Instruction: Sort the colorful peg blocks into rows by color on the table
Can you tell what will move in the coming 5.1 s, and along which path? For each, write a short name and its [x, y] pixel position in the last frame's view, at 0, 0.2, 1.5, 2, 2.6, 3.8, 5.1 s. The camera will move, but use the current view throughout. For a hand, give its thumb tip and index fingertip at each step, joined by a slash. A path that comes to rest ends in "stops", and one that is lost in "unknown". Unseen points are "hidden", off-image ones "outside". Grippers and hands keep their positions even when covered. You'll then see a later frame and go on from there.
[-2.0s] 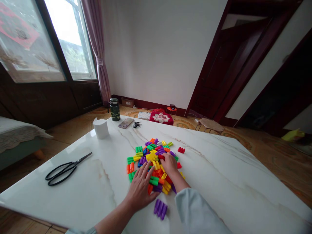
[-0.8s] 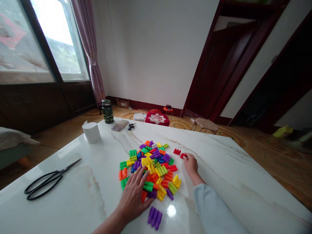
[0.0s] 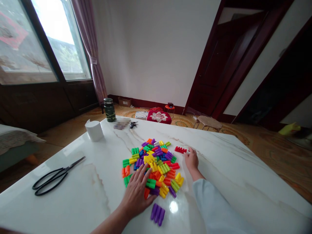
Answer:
purple peg block: [169, 156] [169, 156] [187, 161] [188, 165] [186, 165] [180, 153] [180, 153]
left hand: [153, 193]/[152, 169] [153, 193]/[152, 169] [154, 193]/[152, 170] [153, 196]/[152, 172] [158, 176]/[158, 162] stops
right hand: [186, 153]/[187, 148] [185, 157]/[185, 154] [189, 160]/[188, 157] [186, 167]/[188, 159] [188, 165]/[187, 165] [185, 156]/[184, 156] [171, 151]/[169, 150]

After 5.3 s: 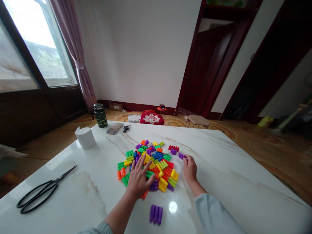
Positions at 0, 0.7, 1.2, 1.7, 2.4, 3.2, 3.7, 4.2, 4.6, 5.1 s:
white peg block: hidden hidden hidden hidden [159, 173] [158, 172] [158, 165] stops
left hand: [153, 174]/[152, 161] [153, 174]/[152, 161] [153, 174]/[152, 161] [153, 174]/[152, 161] [152, 176]/[152, 166] [150, 174]/[153, 170] [144, 172]/[146, 163] [141, 163]/[145, 153] [143, 160]/[147, 153] [159, 181]/[161, 168]
right hand: [184, 157]/[182, 155] [182, 154]/[180, 151] [181, 153]/[178, 152] [164, 152]/[162, 149] [163, 176]/[162, 169] [159, 178]/[160, 174] [162, 179]/[159, 172] [179, 175]/[183, 171] [177, 174]/[178, 171] [166, 177]/[165, 172]

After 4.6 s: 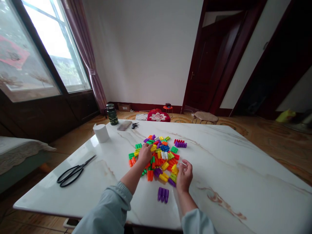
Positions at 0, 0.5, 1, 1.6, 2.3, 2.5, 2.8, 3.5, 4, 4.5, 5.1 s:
yellow peg block: hidden [166, 164] [184, 161] [181, 148] [179, 148] stops
left hand: [151, 152]/[154, 146] [165, 168]/[166, 157] [160, 173]/[158, 160] stops
right hand: [182, 163]/[183, 161] [172, 164]/[171, 161] [183, 162]/[184, 162] [182, 149]/[182, 149] [182, 149]/[181, 146] [182, 149]/[182, 146] [183, 153]/[184, 153] [183, 176]/[175, 166] [171, 169]/[164, 164] [160, 154]/[160, 151] [151, 150]/[148, 148]

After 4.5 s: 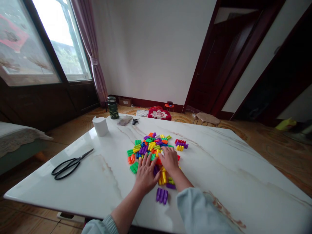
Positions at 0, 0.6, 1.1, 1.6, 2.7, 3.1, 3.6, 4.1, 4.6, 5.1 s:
small yellow peg block: hidden hidden hidden [169, 144] [186, 150] [187, 155] hidden hidden hidden hidden
yellow peg block: hidden hidden hidden hidden hidden hidden hidden hidden [172, 142] [189, 151]
right hand: [161, 153]/[161, 150] [152, 148]/[149, 146] [150, 147]/[147, 148] [174, 143]/[170, 141] [189, 152]/[188, 149] [190, 158]/[189, 157] [162, 145]/[162, 144] [150, 142]/[149, 142] [176, 143]/[174, 141] [193, 151]/[190, 148]

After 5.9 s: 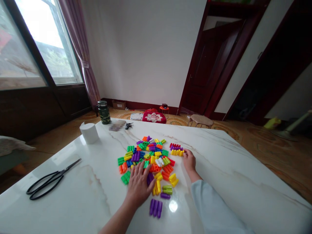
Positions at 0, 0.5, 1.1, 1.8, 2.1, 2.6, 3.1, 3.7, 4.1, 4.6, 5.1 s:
orange peg block: hidden hidden hidden hidden hidden hidden hidden [167, 153] [166, 156] [179, 166] [180, 166]
left hand: [152, 179]/[151, 165] [153, 178]/[151, 165] [150, 170]/[151, 165] [149, 158]/[153, 156] [153, 174]/[160, 170] [153, 163]/[153, 158] [172, 158]/[172, 157] [167, 151]/[167, 155] [167, 159]/[165, 156] [181, 169]/[174, 163] [155, 165]/[158, 162]
right hand: [185, 154]/[183, 150] [183, 167]/[182, 165] [181, 168]/[180, 165] [181, 168]/[180, 165] [181, 168]/[180, 165] [181, 168]/[180, 165] [182, 168]/[180, 165] [182, 168]/[180, 165] [179, 167]/[179, 165] [178, 170]/[178, 169] [181, 169]/[180, 169]

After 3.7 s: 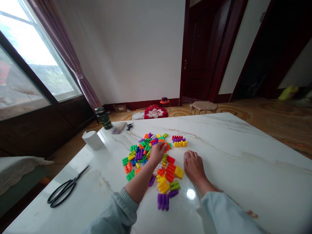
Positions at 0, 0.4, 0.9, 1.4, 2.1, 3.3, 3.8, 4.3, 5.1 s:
orange peg block: [167, 147] [165, 150] [179, 158] [182, 157] [181, 158] [178, 149] stops
left hand: [168, 145]/[168, 148] [168, 153]/[166, 150] [183, 160]/[176, 156] [157, 161]/[159, 157] [143, 185]/[143, 179] [154, 166]/[156, 161] [153, 167]/[156, 160] [147, 167]/[149, 160] [141, 168]/[142, 162]
right hand: [187, 159]/[185, 156] [183, 158]/[183, 156] [182, 162]/[182, 160] [184, 160]/[184, 160] [185, 158]/[183, 155] [183, 150]/[182, 147] [182, 148]/[181, 146] [162, 164]/[160, 160] [160, 167]/[158, 159]

